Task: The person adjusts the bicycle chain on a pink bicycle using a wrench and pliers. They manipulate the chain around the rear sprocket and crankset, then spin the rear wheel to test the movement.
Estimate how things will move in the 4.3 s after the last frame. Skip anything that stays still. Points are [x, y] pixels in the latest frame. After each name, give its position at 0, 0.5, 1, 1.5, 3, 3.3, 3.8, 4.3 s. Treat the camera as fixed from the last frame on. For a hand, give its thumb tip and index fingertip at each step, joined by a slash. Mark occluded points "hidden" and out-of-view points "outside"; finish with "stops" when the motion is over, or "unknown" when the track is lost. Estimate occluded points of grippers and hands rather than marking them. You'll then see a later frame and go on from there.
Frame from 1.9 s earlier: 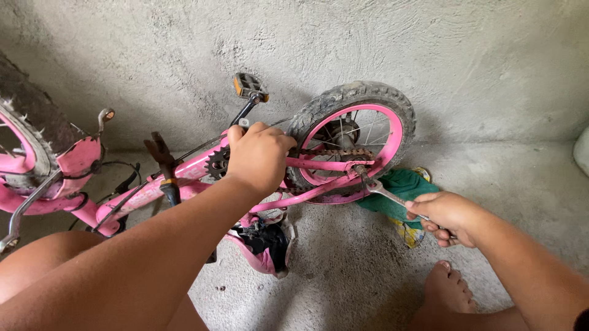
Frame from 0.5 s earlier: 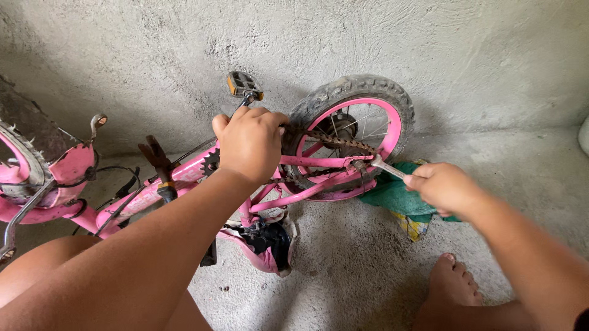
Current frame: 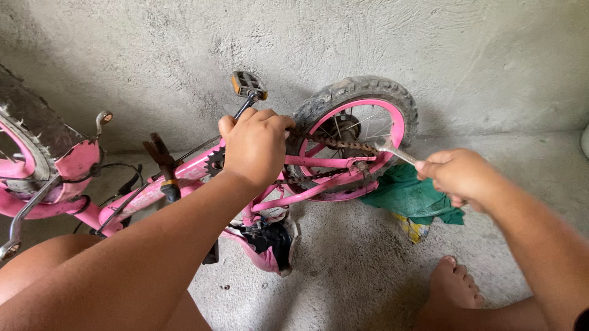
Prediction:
silver wrench: [416, 163] [412, 171] [417, 160] [416, 163] [376, 190] [420, 196] [414, 178] [414, 167]
left hand: [280, 133]/[290, 128] [278, 133]/[288, 128] [282, 140]/[291, 136] [275, 143]/[289, 138] [279, 148]/[289, 143] [275, 154]/[288, 144] [285, 146]/[289, 141] [284, 140]/[288, 135]
right hand: [420, 167]/[422, 182] [416, 171]/[419, 191] [420, 159]/[422, 177] [419, 164]/[421, 182] [378, 190]/[375, 196] [414, 183]/[417, 188] [409, 191]/[407, 193] [403, 175]/[406, 179]

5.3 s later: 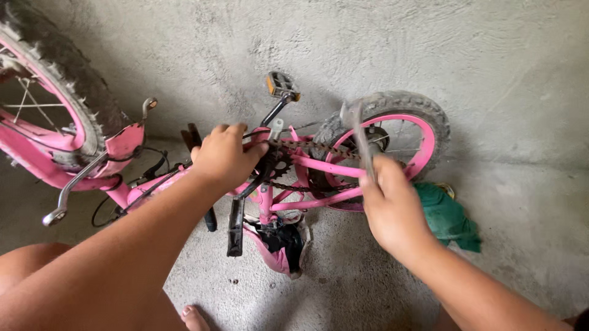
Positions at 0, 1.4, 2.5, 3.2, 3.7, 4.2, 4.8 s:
silver wrench: [364, 152] [331, 154] [414, 178] [427, 146] [403, 194] [456, 191] [307, 132]
rusty bicycle chain: [318, 146] [334, 156] stops
left hand: [264, 148]/[244, 129] [252, 209]/[247, 217] [254, 212]/[248, 220] [254, 213]/[234, 223] [254, 213]/[234, 224] [252, 214]/[231, 220] [276, 211]/[249, 176]
right hand: [364, 178]/[366, 171] [329, 178]/[322, 178] [405, 188]/[401, 191] [434, 158]/[433, 141] [395, 201]/[397, 195] [469, 195]/[467, 198] [314, 145]/[311, 128]

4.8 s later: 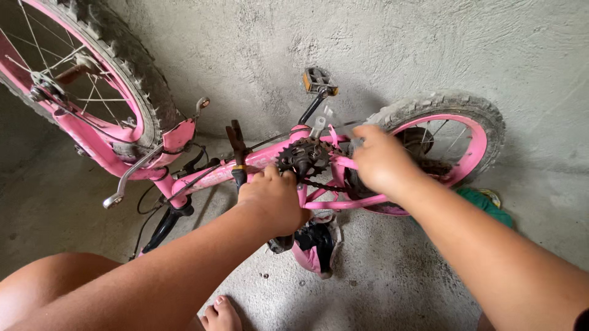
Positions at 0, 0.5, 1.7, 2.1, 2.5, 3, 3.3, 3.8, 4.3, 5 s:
silver wrench: [348, 134] [336, 140] [338, 152] stops
left hand: [313, 216]/[286, 178] [310, 186]/[298, 190] [279, 207]/[256, 184] [279, 218]/[264, 212] [281, 217]/[266, 213] stops
right hand: [355, 148]/[351, 130] [340, 150]/[345, 123] [432, 139]/[431, 92] [498, 178]/[531, 149] [482, 163]/[502, 116] [460, 151]/[466, 117] [464, 161]/[489, 104] [479, 162]/[505, 123] [480, 203]/[487, 160] [475, 198]/[488, 151]

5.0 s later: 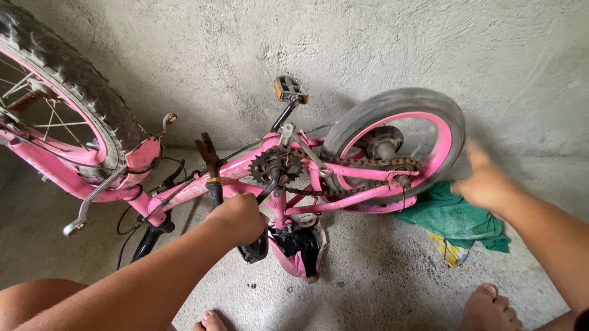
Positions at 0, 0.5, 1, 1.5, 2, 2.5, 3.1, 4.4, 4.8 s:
silver wrench: [309, 153] [309, 153] [309, 153] [309, 153] [310, 152] [341, 164] [291, 193] [300, 189] [297, 184]
left hand: [264, 220]/[246, 218] [277, 216]/[250, 180] [277, 167]/[261, 156] [269, 155]/[265, 144] [321, 152]/[335, 167] [331, 194]/[333, 203] [284, 212]/[288, 221] [280, 219]/[290, 219] [290, 203]/[289, 212]
right hand: [449, 188]/[457, 142] [423, 147]/[444, 87] [466, 158]/[488, 130] [453, 174]/[464, 132] [420, 155]/[431, 90] [452, 164]/[476, 130] [434, 145]/[444, 93] [409, 157]/[409, 146] [418, 157]/[417, 147]

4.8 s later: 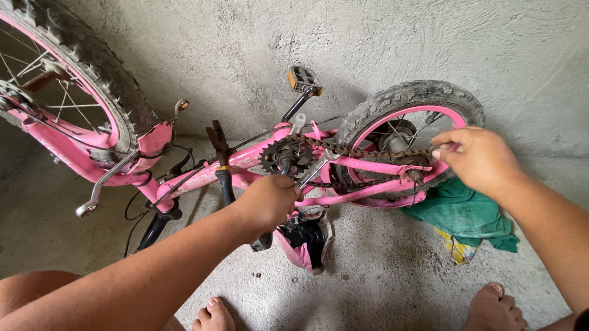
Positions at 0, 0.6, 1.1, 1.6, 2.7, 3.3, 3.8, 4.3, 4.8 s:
left hand: [300, 195]/[299, 206] [303, 183]/[297, 189] [294, 185]/[288, 191] stops
right hand: [435, 154]/[434, 143] [434, 148]/[436, 137] [431, 154]/[431, 143] [429, 158]/[427, 149] [427, 156]/[425, 146] [427, 154]/[428, 146] [431, 157]/[431, 149] [424, 157]/[421, 147] [422, 158]/[415, 147]

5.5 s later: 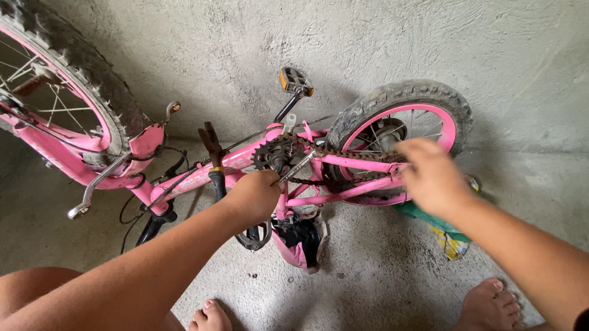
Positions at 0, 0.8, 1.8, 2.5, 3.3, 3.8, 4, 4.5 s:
silver wrench: [296, 168] [296, 169] [269, 123] [245, 122] [290, 131] [295, 128] [295, 130] hidden
rusty bicycle chain: [350, 154] [356, 155] [358, 151] [357, 149] [355, 151] [347, 148] [314, 142] [291, 141]
left hand: [286, 184]/[282, 190] [285, 184]/[280, 191] [252, 146]/[250, 144] [233, 141]/[233, 140] [267, 139]/[266, 131] [274, 134]/[275, 125] [277, 145]/[277, 134] [278, 144]/[273, 134]
right hand: [407, 169]/[404, 143] [428, 155]/[424, 146] [430, 159]/[428, 153] [413, 150]/[412, 139] [417, 165]/[413, 152] [382, 144]/[382, 134] [329, 149]/[324, 136] [301, 142]/[302, 134]

